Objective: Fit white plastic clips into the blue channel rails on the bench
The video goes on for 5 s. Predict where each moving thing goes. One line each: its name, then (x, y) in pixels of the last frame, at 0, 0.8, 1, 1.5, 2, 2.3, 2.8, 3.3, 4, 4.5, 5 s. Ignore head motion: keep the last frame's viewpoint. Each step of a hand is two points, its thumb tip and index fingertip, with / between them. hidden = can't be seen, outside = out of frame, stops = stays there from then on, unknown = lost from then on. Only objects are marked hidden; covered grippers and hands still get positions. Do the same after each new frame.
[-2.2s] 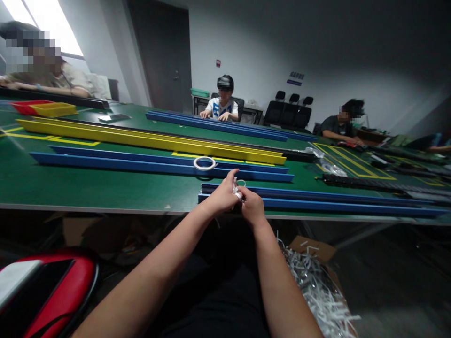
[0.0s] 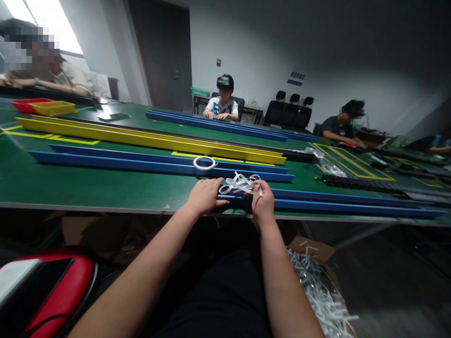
bunch of white paper strips: hidden (265, 207) (393, 232) hidden hidden hidden hidden hidden hidden hidden hidden

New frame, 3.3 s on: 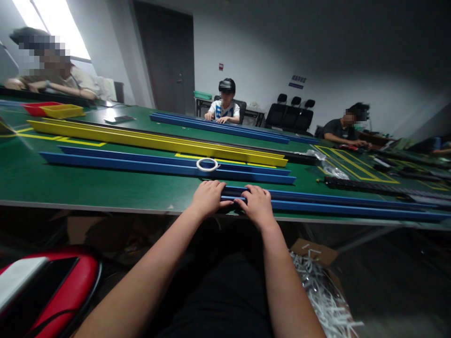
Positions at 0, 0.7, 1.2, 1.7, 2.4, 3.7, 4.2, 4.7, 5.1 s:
right hand: (237, 199)/(242, 197) (238, 199)/(243, 198) (238, 199)/(243, 198) (236, 200)/(242, 198) (236, 199)/(242, 197) (239, 196)/(242, 193) (241, 195)/(244, 201) (253, 195)/(253, 202) (253, 193)/(253, 201)

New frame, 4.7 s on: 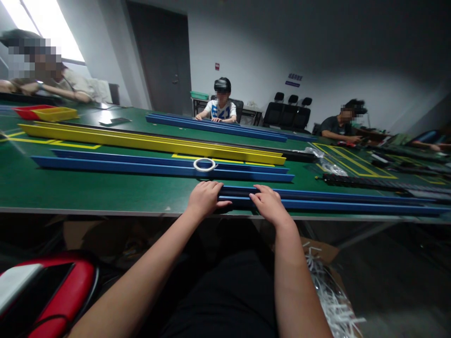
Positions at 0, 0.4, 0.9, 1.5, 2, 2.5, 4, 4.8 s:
right hand: (251, 194)/(251, 201) (251, 192)/(251, 200) (251, 191)/(250, 197) (251, 192)/(251, 195) (252, 192)/(254, 187) (251, 190)/(252, 189) stops

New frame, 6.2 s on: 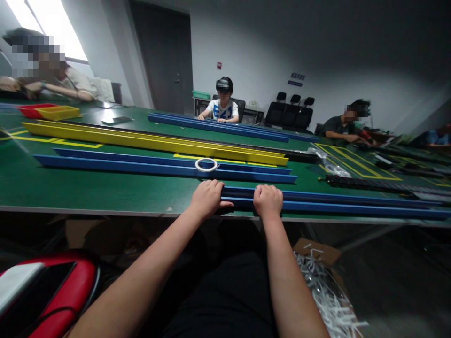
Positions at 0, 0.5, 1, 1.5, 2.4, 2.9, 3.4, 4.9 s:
white tape roll: (206, 164) (206, 164) (206, 164) (206, 164) (206, 164) (206, 164) (206, 164) (252, 182)
left hand: (233, 204)/(223, 187) (233, 204)/(221, 188) (227, 204)/(224, 187) (225, 202)/(225, 187) (225, 202)/(223, 187) (226, 203)/(223, 187) (229, 208)/(220, 190) (242, 198)/(245, 192)
right hand: (259, 188)/(257, 193) (258, 191)/(256, 190) (256, 194)/(256, 191) (239, 207)/(238, 206) (244, 203)/(245, 207) (252, 198)/(248, 198) (253, 203)/(257, 189) (243, 191)/(239, 188)

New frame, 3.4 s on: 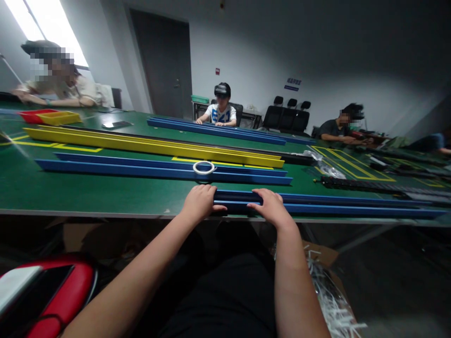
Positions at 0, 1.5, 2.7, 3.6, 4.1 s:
white tape roll: (204, 167) (246, 184) (241, 193) stops
left hand: (226, 209)/(217, 192) (238, 200)/(241, 193) (205, 190)/(201, 188) (198, 192)/(195, 192) (198, 192)/(195, 191)
right hand: (250, 204)/(253, 190) (239, 192)/(235, 190) (225, 196)/(229, 192) stops

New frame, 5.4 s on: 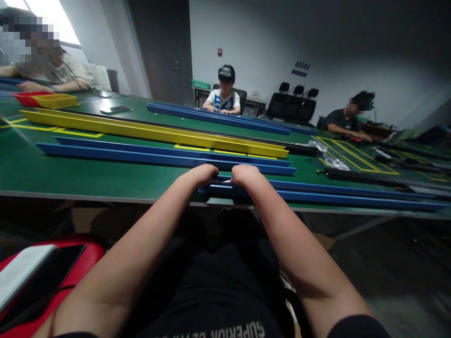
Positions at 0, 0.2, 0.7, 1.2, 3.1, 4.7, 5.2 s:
long blue channel rail: (319, 195) (319, 195) (319, 195) (319, 195) (311, 195) (300, 192) (298, 192)
left hand: (215, 182)/(218, 180) (214, 183)/(218, 179) (217, 182)/(219, 180) (236, 184)/(235, 182) (215, 183)/(217, 180) (216, 182)/(216, 180) (219, 183)/(216, 179)
right hand: (232, 183)/(234, 178) (239, 185)/(240, 179) (239, 185)/(241, 180) (237, 183)/(240, 178) (241, 190)/(241, 185) stops

